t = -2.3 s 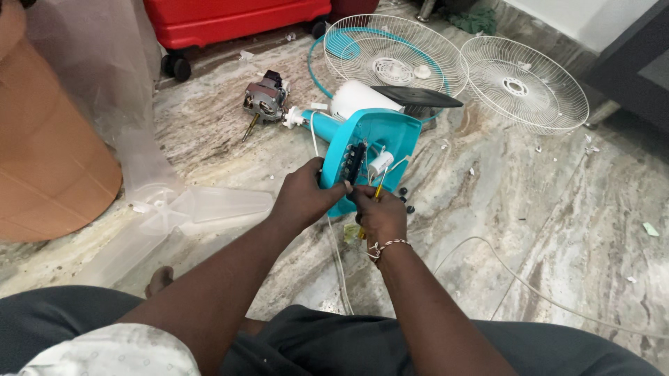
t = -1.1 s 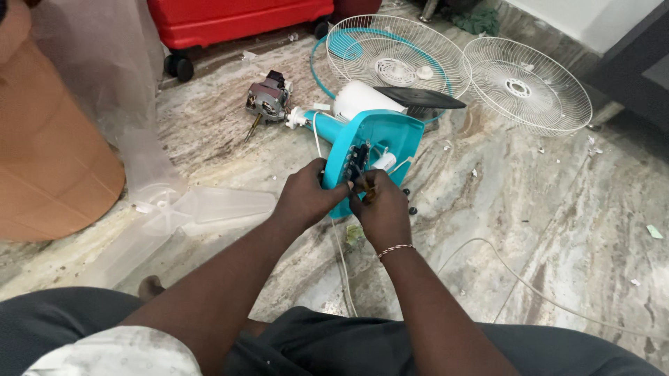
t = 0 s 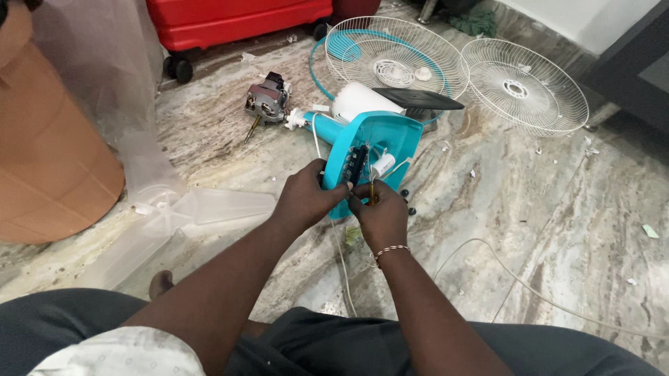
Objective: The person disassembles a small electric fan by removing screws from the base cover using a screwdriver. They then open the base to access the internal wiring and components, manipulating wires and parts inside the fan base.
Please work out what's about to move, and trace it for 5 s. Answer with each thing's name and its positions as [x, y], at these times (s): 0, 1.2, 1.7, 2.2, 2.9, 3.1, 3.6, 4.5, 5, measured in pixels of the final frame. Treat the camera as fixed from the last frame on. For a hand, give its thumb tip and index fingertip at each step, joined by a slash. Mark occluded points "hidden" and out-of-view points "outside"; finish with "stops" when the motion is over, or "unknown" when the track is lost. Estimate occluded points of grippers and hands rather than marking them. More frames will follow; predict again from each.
yellow-handled screwdriver: [372, 191] [413, 215] [410, 213] [419, 183] [401, 162] [398, 165] [396, 165] [391, 162] [399, 166]
left hand: [348, 188]/[330, 173] [349, 189]/[331, 172] [349, 188]/[330, 172] [347, 172]/[317, 165] [390, 133]/[387, 117] [379, 122]/[376, 120] [372, 124]/[371, 122] [368, 125]/[367, 122] [366, 124]/[364, 122]
right hand: [351, 199]/[357, 196] [395, 227]/[399, 221] [396, 220]/[394, 220] [412, 186]/[410, 175] [410, 171]/[399, 159] [405, 171]/[395, 161] [403, 170]/[392, 160] [394, 171]/[388, 162] [397, 169]/[390, 156]

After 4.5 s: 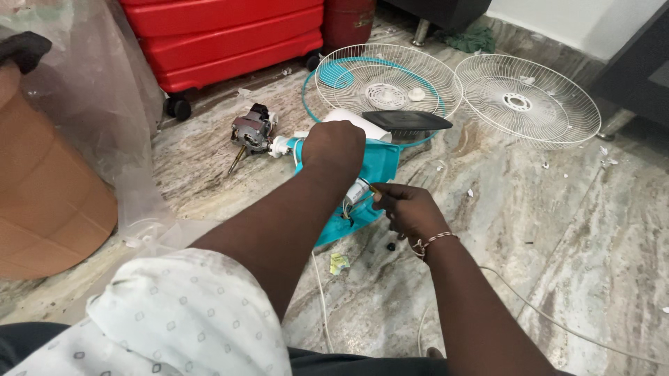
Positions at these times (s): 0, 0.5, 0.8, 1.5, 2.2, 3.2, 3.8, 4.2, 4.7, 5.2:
teal fan base: [353, 189] [352, 189] [350, 190] [347, 192] stops
yellow-handled screwdriver: [374, 190] [380, 195] [374, 193] [372, 194] [375, 205] [364, 204] [372, 207] [371, 205] [369, 203] [359, 190]
left hand: [346, 154]/[347, 152] [344, 154]/[344, 151] [342, 153]/[342, 150] [340, 152]/[339, 151] [339, 155]/[339, 153] [336, 153]/[333, 152] stops
right hand: [376, 199]/[372, 190] [377, 198]/[371, 184] [380, 196]/[366, 190] [374, 197]/[361, 183] [372, 196]/[363, 189] [360, 195]/[349, 182] [370, 195]/[358, 184] [369, 194]/[358, 185] [369, 197]/[358, 184] [367, 191]/[359, 185]

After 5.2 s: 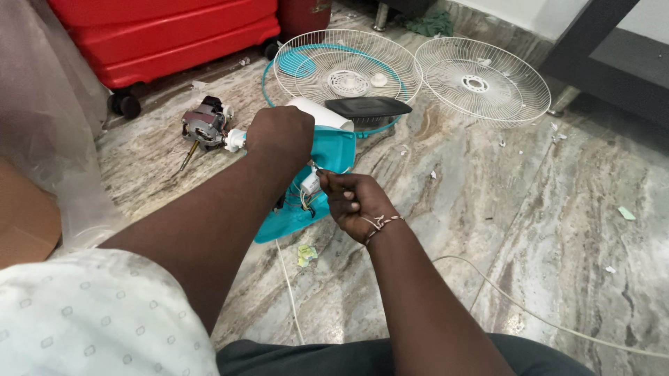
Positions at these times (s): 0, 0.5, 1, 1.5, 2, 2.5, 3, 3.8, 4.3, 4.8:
yellow-handled screwdriver: [323, 178] [333, 183] [332, 188] [334, 189] [325, 178] [338, 198] [339, 199] [345, 197] stops

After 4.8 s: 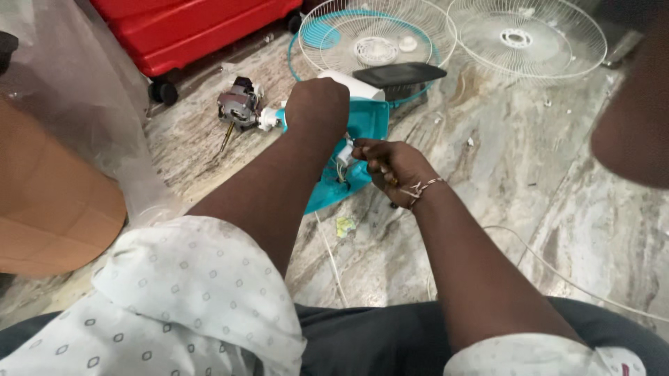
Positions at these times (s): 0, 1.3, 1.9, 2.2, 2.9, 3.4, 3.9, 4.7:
yellow-handled screwdriver: [378, 164] [364, 142] [367, 139] [368, 136] [370, 135] [372, 133] [372, 135] [374, 138]
right hand: [367, 146]/[357, 143] [361, 149]/[362, 137] [346, 131]/[354, 135] [351, 133]/[356, 137] [353, 140]/[357, 132] [352, 139]/[354, 132] stops

